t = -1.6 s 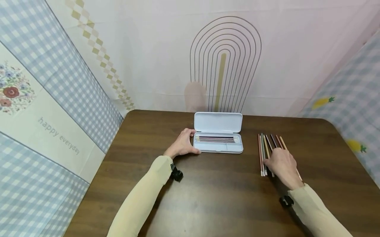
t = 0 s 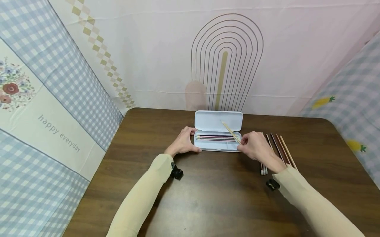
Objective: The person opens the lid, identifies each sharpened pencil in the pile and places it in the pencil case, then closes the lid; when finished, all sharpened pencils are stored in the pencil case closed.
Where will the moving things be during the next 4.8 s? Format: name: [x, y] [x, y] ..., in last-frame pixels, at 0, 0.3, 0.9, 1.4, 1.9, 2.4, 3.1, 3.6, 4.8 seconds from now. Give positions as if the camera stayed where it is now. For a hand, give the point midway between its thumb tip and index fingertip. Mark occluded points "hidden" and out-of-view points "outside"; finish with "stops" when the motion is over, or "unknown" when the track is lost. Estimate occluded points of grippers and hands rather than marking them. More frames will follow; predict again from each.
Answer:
yellow sharpened pencil: [233, 134] [225, 134] [218, 136] stops
right hand: [243, 147] [236, 143] [230, 137] [229, 139] [228, 139] [227, 137] [243, 137] [255, 145] [265, 160]

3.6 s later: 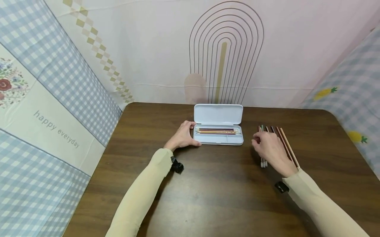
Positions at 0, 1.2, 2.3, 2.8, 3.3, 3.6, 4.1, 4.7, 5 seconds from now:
pale yellow sharpened pencil: hidden [264, 146] [266, 143] [263, 139] [251, 134] [238, 131] [223, 126] [217, 126] [217, 127]
right hand: [255, 139] [265, 154] [267, 153] [265, 150] [255, 144] [247, 141] [234, 134] [229, 129] [228, 129]

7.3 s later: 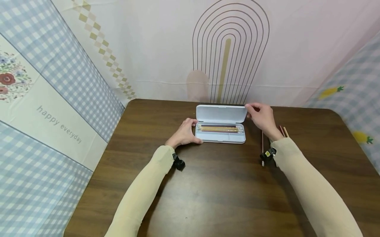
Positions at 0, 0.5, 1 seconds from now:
right hand: [246, 106] [248, 116] [245, 130]

